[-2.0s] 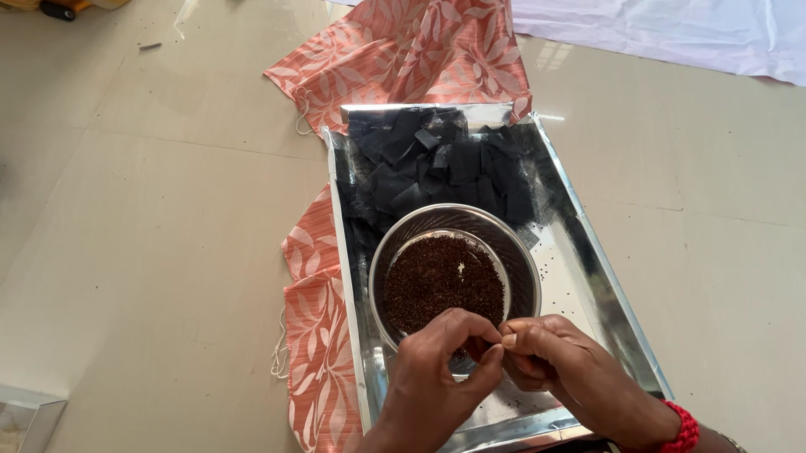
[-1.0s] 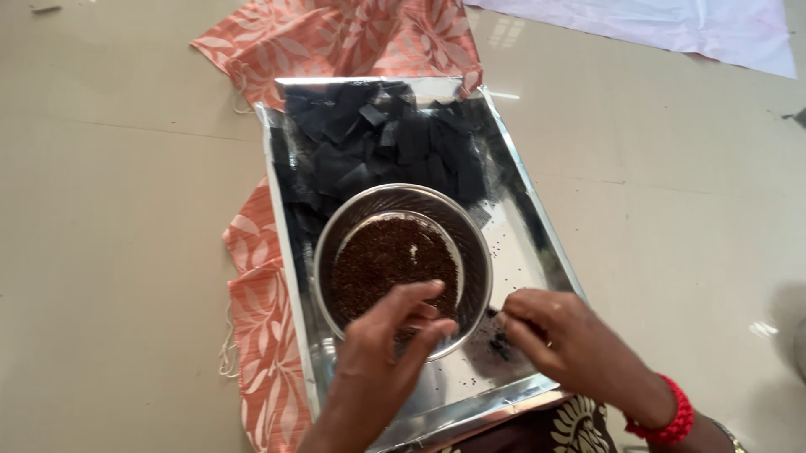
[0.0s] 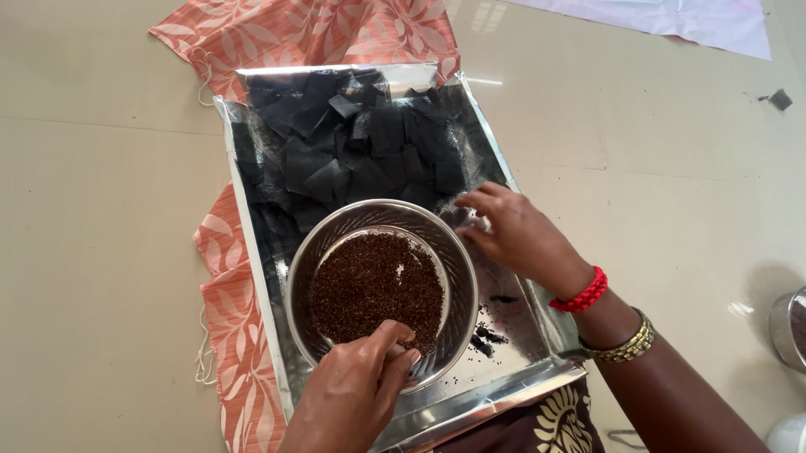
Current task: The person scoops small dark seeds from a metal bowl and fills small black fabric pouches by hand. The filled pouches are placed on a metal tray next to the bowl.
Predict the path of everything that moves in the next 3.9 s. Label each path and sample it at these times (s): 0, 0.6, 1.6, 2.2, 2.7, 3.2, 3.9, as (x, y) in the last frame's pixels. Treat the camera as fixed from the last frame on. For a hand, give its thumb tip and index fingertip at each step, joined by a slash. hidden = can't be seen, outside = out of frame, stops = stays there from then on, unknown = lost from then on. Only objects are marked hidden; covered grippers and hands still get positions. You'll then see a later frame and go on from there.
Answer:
small black fabric pouch: (463, 216) (451, 214) (418, 283) (417, 294) (394, 290) (377, 295) (425, 322)
left hand: (412, 355)/(409, 343) (411, 349)/(409, 345) (398, 289)/(407, 289) (397, 295)/(400, 295) (369, 288)/(384, 276) (349, 292)/(366, 276) (414, 304)/(433, 295)
right hand: (457, 232)/(455, 206) (464, 212)/(453, 206) (459, 293)/(452, 254) (439, 295)/(432, 264) (437, 277)/(427, 254) (404, 329)/(377, 314) (450, 306)/(433, 297)

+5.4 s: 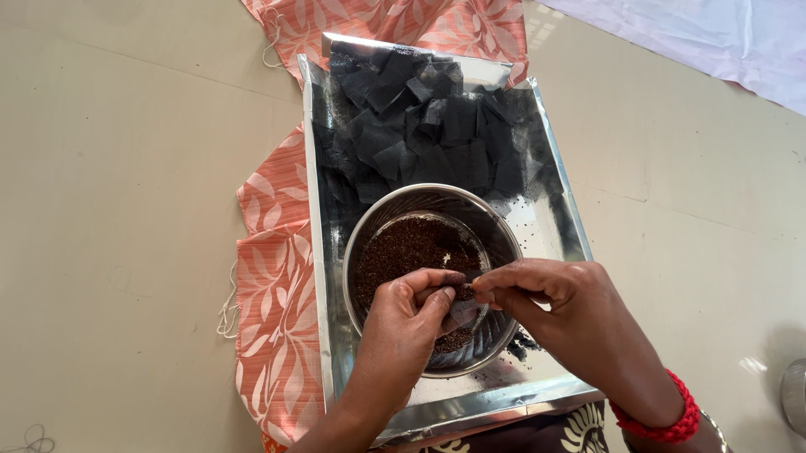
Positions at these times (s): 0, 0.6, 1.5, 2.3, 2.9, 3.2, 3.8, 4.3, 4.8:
small black fabric pouch: (460, 303) (450, 290) (456, 308) (456, 292) (448, 300) (459, 294) (459, 282) (457, 280) (464, 285)
left hand: (453, 290)/(467, 281) (426, 280)/(443, 273) (448, 295)/(460, 293) (424, 288)/(432, 287) (436, 298)/(442, 292) (446, 290)/(454, 283) (460, 305)/(454, 270) (454, 303)/(452, 270) (458, 299)/(459, 287)
right hand: (494, 297)/(479, 284) (484, 309)/(472, 280) (475, 301)/(463, 291) (468, 325)/(458, 266) (472, 312)/(465, 298) (484, 296)/(479, 260) (487, 298)/(483, 287) (493, 295)/(491, 283) (481, 300)/(477, 289)

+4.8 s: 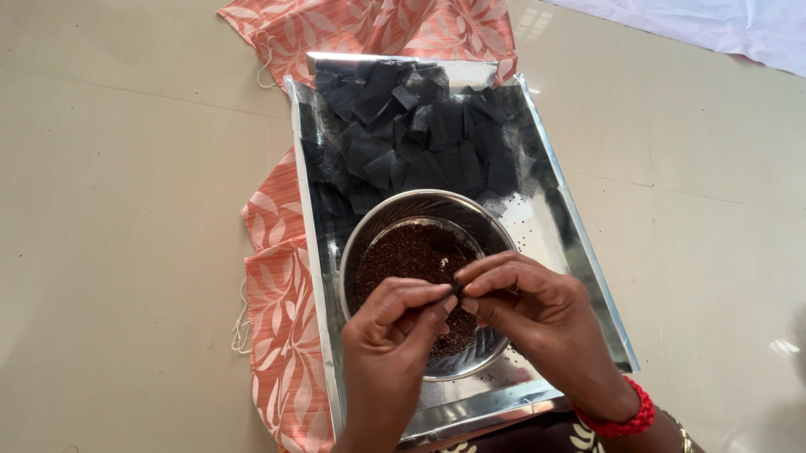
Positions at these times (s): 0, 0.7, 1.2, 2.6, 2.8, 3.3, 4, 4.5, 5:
small black fabric pouch: (456, 292) (460, 294) (461, 298) (451, 300) (467, 302) (473, 299) (488, 316) (462, 311) (477, 313)
left hand: (449, 307)/(450, 294) (442, 308)/(446, 291) (450, 306)/(446, 287) (447, 308)/(447, 297) (458, 313)/(459, 304) (465, 316)/(466, 312) (489, 340)/(485, 323) (464, 323)/(460, 311) (477, 327)/(462, 314)
right hand: (475, 305)/(469, 295) (480, 300)/(475, 291) (474, 309)/(459, 286) (475, 326)/(446, 290) (499, 315)/(473, 289) (483, 311)/(477, 298) (494, 327)/(491, 312) (502, 336)/(469, 295) (482, 308)/(491, 340)

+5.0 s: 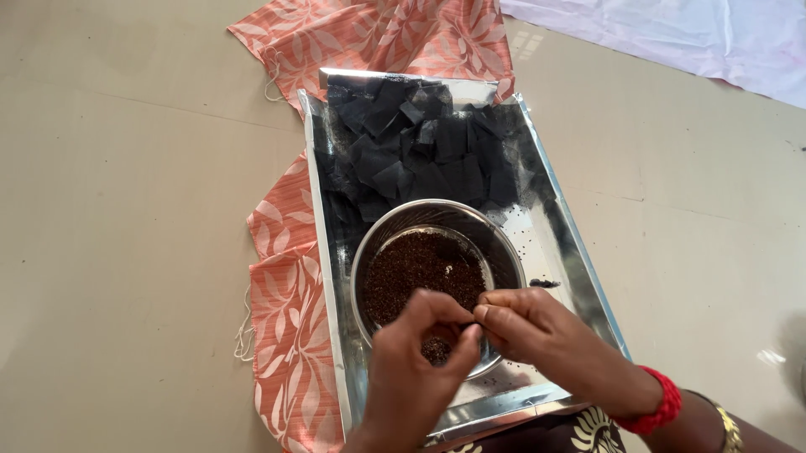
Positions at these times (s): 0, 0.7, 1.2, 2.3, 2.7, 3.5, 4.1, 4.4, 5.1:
small black fabric pouch: (477, 318) (483, 314) (465, 321) (533, 289) stops
black fabric square: hidden hidden hidden hidden (495, 178) (453, 276) (441, 306) (445, 306) (431, 290)
left hand: (477, 332)/(463, 319) (481, 327)/(474, 312) (461, 324)/(451, 306) (463, 325)/(460, 297) (444, 330)/(443, 318) (451, 279)/(447, 259) (447, 307)/(459, 302) (439, 294)/(452, 289) (411, 278)/(420, 270)
right hand: (481, 313)/(490, 345) (490, 302)/(503, 337) (494, 340)/(471, 305) (525, 234)/(534, 229) (512, 183)/(499, 169) (471, 324)/(458, 288) (470, 304)/(462, 260) (467, 301)/(459, 288) (460, 332)/(447, 322)

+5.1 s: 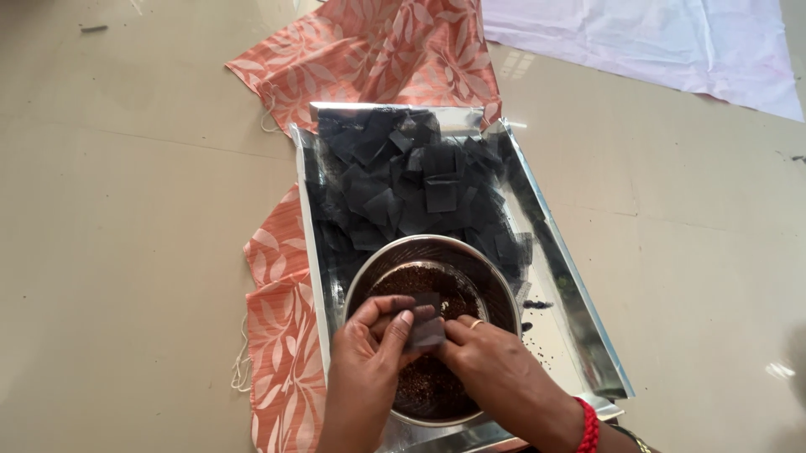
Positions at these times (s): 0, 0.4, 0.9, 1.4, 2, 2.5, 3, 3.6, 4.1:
black fabric square: (426, 323) (442, 335) (454, 343) (454, 342) (445, 337) (443, 337) (446, 334) (449, 334) (445, 344)
left hand: (406, 312)/(415, 304) (423, 317)/(437, 312) (442, 328)/(461, 324) (444, 330)/(460, 326) (422, 325)/(440, 320) (429, 328)/(446, 320) (430, 326)/(446, 321) (433, 335)/(451, 327) (438, 353)/(443, 342)
right hand: (457, 364)/(444, 353) (492, 346)/(475, 337) (477, 333)/(459, 320) (476, 337)/(461, 322) (488, 354)/(472, 338) (472, 344)/(450, 331) (476, 356)/(456, 328) (471, 343)/(464, 334) (468, 346)/(463, 331)

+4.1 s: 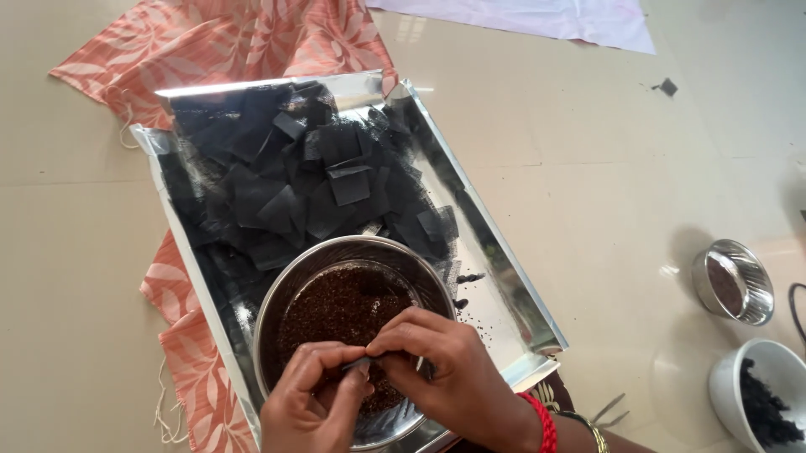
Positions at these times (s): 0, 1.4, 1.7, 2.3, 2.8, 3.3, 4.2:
black fabric square: (361, 362) (351, 355) (339, 350) (354, 356) (342, 375) (328, 366) (345, 375)
left hand: (360, 369)/(364, 356) (329, 369)/(329, 354) (302, 375)/(308, 356) (339, 349)/(352, 338) (315, 369)/(324, 358) (298, 368)/(311, 353) (319, 373)/(332, 360)
right hand: (382, 363)/(374, 350) (394, 348)/(378, 322) (399, 341)/(387, 319) (374, 359)/(359, 334) (377, 330)/(364, 311) (370, 366)/(366, 352) (374, 401)/(358, 364)

